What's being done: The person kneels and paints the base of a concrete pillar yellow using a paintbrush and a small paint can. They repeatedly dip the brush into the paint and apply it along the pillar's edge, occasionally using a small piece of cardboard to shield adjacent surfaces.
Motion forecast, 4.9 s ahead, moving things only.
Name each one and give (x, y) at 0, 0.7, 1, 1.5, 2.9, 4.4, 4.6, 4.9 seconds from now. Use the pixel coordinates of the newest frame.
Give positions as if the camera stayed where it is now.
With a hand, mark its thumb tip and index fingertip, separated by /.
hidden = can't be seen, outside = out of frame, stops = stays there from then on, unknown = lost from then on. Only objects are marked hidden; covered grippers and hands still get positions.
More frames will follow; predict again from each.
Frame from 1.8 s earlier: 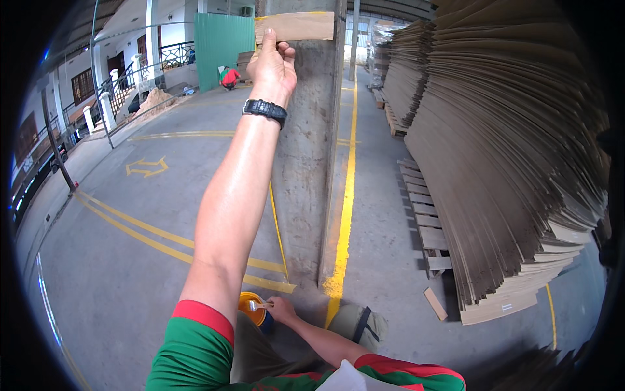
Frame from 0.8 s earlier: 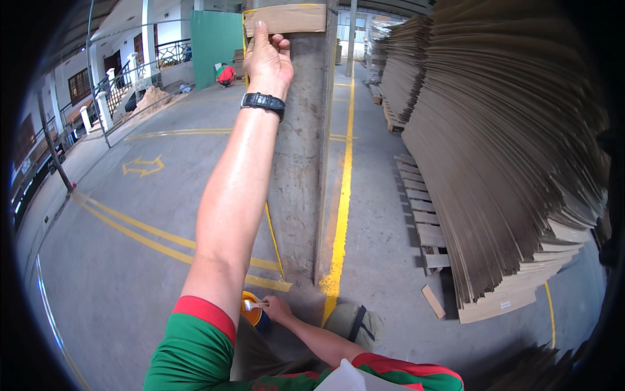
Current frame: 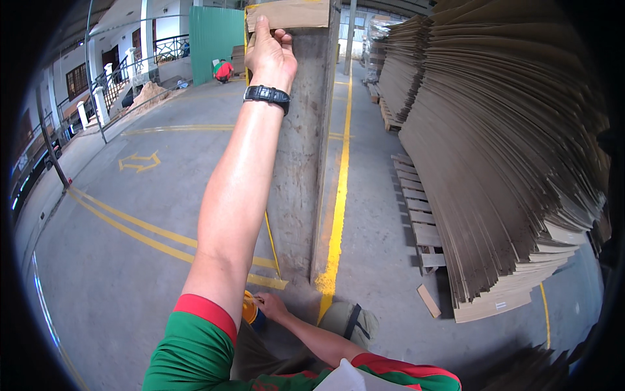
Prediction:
small cardboard strip with yellow-stained edge: (288, 14) (285, 15) (286, 14) (287, 13) (293, 12) (293, 1) outside outside
left hand: (260, 18)/(264, 22) (257, 17)/(263, 23) (258, 17)/(263, 22) (259, 16)/(265, 22) (265, 13)/(266, 21) outside outside outside

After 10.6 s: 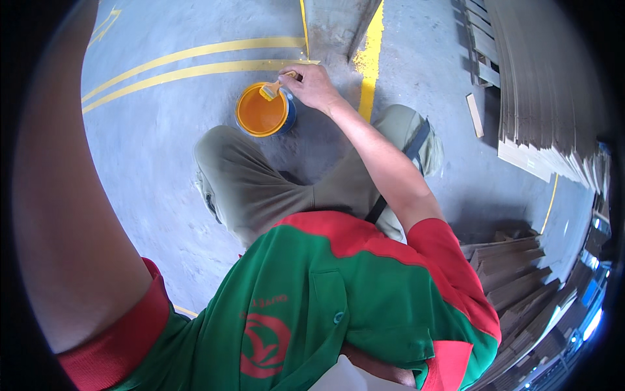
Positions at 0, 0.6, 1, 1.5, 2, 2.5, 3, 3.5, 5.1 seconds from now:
paintbrush with wooden handle: (278, 85) (245, 97) (250, 101) (255, 107) (272, 94) (267, 92) (277, 92) (281, 94) (282, 105)
small blue can of yellow paint: (264, 109) (260, 114) (259, 112) (260, 112) (258, 110) (258, 112) (259, 113) (257, 111) (251, 111)
right hand: (282, 80)/(283, 75) (241, 99)/(245, 97) (249, 104)/(257, 106) (253, 108)/(255, 104) (270, 93)/(274, 88) (266, 90)/(269, 85) (274, 92)/(276, 87) (278, 93)/(280, 88) (280, 115)/(281, 108)

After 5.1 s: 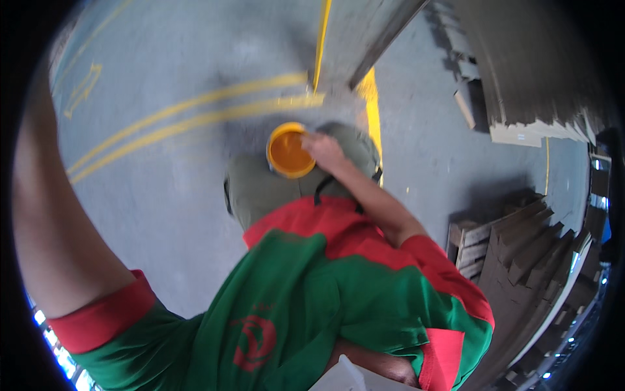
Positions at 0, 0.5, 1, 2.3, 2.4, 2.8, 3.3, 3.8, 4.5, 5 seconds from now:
paintbrush with wooden handle: (305, 140) (302, 135) (329, 98) hidden hidden hidden hidden hidden hidden hidden
right hand: (306, 150)/(304, 143) (305, 136)/(305, 133) (374, 85)/(362, 89) unknown

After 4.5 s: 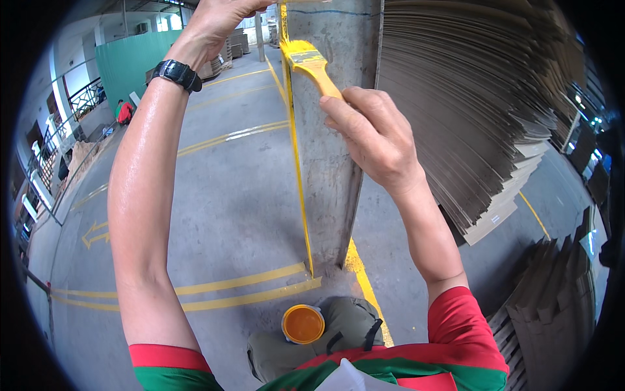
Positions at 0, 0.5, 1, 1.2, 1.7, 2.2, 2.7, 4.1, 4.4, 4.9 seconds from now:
small cardboard strip with yellow-stained edge: (288, 1) hidden hidden hidden hidden hidden hidden outside outside outside
paintbrush with wooden handle: (319, 75) (319, 78) (322, 58) (311, 66) (323, 53) (314, 127) (318, 71) (368, 123) (398, 151) (405, 168)
right hand: (332, 112)/(327, 94) (335, 118)/(332, 100) (337, 106)/(332, 87) (328, 106)/(320, 90) (329, 52)/(333, 33) (325, 150)/(323, 133) (330, 111)/(325, 93) (385, 149)/(391, 131) (427, 170)/(426, 157) (436, 182)/(431, 169)

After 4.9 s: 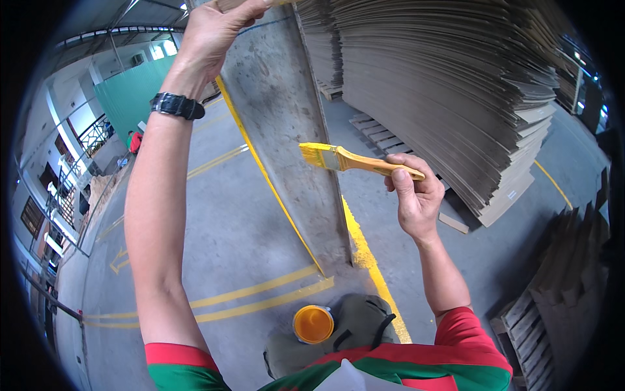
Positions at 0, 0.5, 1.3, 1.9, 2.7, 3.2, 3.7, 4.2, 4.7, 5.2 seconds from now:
small cardboard strip with yellow-stained edge: (256, 3) (286, 2) outside stops
paintbrush with wooden handle: (358, 162) (365, 172) (356, 187) (369, 66) (325, 35) (326, 34) (332, 40) (334, 38) (330, 31) (340, 28)
left hand: outside (284, 6)/(275, 5) (282, 4)/outside (282, 1)/outside (285, 8)/(268, 14) (285, 8)/(273, 11) (283, 7)/(274, 11) (282, 9)/(269, 18) stops
right hand: (396, 171)/(390, 158) (407, 178)/(398, 167) (394, 189)/(386, 179) (413, 91)/(409, 72) (352, 78)/(344, 60) (355, 78)/(350, 60) (360, 88)/(355, 66) (360, 84)/(356, 65) (353, 76)/(350, 59) (362, 67)/(356, 49)

